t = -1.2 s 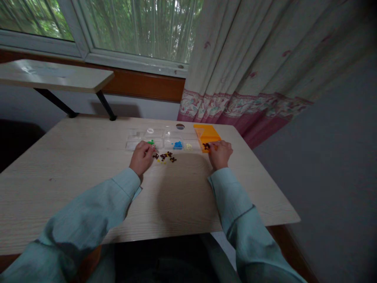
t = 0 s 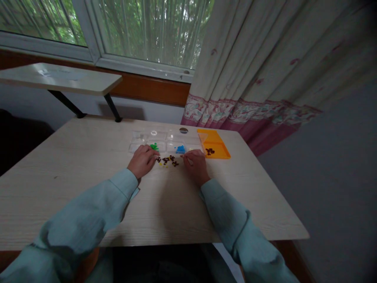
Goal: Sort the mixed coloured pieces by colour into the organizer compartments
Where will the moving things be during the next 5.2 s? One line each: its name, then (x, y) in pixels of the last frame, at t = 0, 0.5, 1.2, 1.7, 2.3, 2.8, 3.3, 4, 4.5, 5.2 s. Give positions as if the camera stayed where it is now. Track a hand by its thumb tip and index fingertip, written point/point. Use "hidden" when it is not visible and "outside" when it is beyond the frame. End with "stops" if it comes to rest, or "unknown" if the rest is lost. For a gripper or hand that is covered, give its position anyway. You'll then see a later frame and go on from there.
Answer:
small dark brown bead: hidden (159, 159) (160, 160) (160, 159) (168, 157) (169, 156) (213, 152) hidden hidden hidden
left hand: (157, 157)/(159, 156) (155, 161)/(158, 160) (159, 163)/(162, 161) (161, 160)/(159, 160) (168, 155)/(166, 160) (167, 155)/(167, 161) (158, 151)/(158, 154) (160, 159)/(164, 158) (157, 159)/(160, 157) (161, 160)/(161, 159)
right hand: (184, 156)/(181, 157) (184, 156)/(181, 157) (185, 156)/(182, 157) (184, 156)/(181, 157) (170, 161)/(168, 158) (174, 159)/(172, 156) (216, 149)/(216, 150) (186, 153)/(186, 156) stops

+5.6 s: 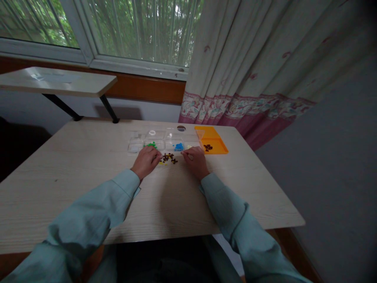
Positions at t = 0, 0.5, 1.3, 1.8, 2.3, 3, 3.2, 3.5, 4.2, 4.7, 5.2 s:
small dark brown bead: (161, 157) (166, 155) (208, 145) hidden hidden hidden hidden hidden hidden hidden hidden
small dark brown bead: hidden hidden hidden (161, 160) (163, 156) (183, 146) (209, 143) (210, 147) hidden hidden hidden
right hand: (182, 152)/(181, 154) (166, 160)/(164, 156) (211, 141)/(208, 142) (209, 144)/(212, 139) (168, 159)/(166, 155) (185, 148)/(183, 148) (210, 142)/(208, 143) (212, 145)/(211, 147) (214, 147)/(213, 148) (184, 151)/(183, 152) (175, 157)/(174, 158)

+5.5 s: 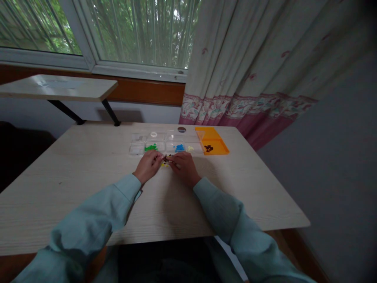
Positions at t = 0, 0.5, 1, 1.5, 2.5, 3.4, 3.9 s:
small dark brown bead: (164, 158) (168, 157) (213, 148) hidden hidden hidden hidden
small dark brown bead: hidden hidden hidden hidden (164, 157) (168, 156) (209, 146)
right hand: (169, 162)/(166, 159) (171, 159)/(170, 159) (215, 145)/(214, 146) (210, 143)/(208, 144) (177, 157)/(175, 157) (169, 160)/(168, 158) (209, 143)/(207, 145)

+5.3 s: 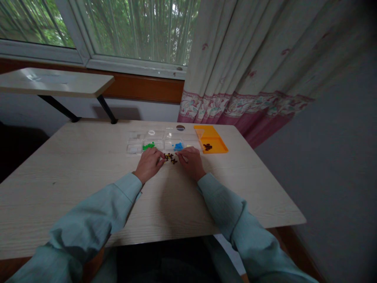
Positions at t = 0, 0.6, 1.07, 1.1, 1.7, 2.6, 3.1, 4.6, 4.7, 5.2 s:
small dark brown bead: hidden hidden (165, 158) (165, 158) (166, 156) (208, 146) hidden hidden hidden hidden
left hand: (165, 160)/(164, 158) (168, 163)/(166, 161) (168, 162)/(166, 162) (167, 160)/(165, 162) (166, 156)/(165, 160) (160, 152)/(162, 156) (163, 156)/(165, 155) (169, 164)/(168, 161) (169, 163)/(168, 162) (164, 154)/(163, 155)
right hand: (178, 154)/(176, 155) (177, 155)/(175, 156) (176, 155)/(175, 157) (176, 156)/(174, 157) (168, 160)/(166, 158) (209, 144)/(209, 146) (201, 143)/(199, 144) (178, 154)/(177, 154) stops

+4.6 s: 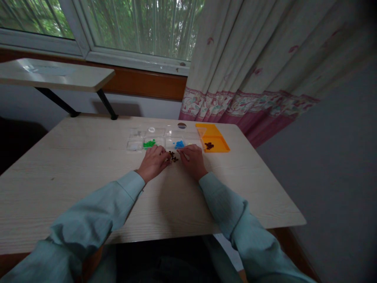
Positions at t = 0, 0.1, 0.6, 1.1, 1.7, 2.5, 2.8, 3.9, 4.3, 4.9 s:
small dark brown bead: hidden hidden (164, 153) (167, 153) (167, 154) (210, 144) hidden hidden hidden hidden
small dark brown bead: hidden hidden hidden hidden hidden hidden hidden (166, 154) (167, 154) (208, 143)
left hand: (170, 162)/(169, 159) (169, 162)/(168, 160) (164, 152)/(164, 153) (167, 152)/(165, 156) (166, 151)/(164, 157) (162, 150)/(163, 154) (164, 155)/(164, 155) (165, 152)/(164, 156) (166, 153)/(165, 157) (162, 151)/(162, 155)
right hand: (179, 152)/(177, 152) (179, 152)/(177, 152) (178, 153)/(176, 153) (169, 158)/(167, 155) (170, 157)/(168, 156) (213, 142)/(211, 142) (194, 146)/(191, 145) (169, 159)/(166, 154) (169, 157)/(168, 156) (210, 142)/(210, 142)

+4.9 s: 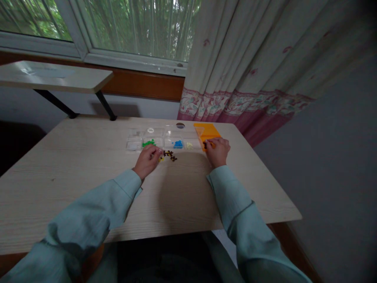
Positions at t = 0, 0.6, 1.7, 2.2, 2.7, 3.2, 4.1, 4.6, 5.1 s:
small dark brown bead: hidden hidden hidden hidden (160, 156) (161, 156) (166, 154) (183, 145) (210, 144)
right hand: (209, 141)/(208, 141) (209, 140)/(207, 140) (184, 149)/(181, 149) (183, 149)/(181, 150) (183, 150)/(181, 150) (183, 150)/(180, 150) (168, 159)/(165, 154) (184, 147)/(184, 147) (211, 140)/(210, 143)

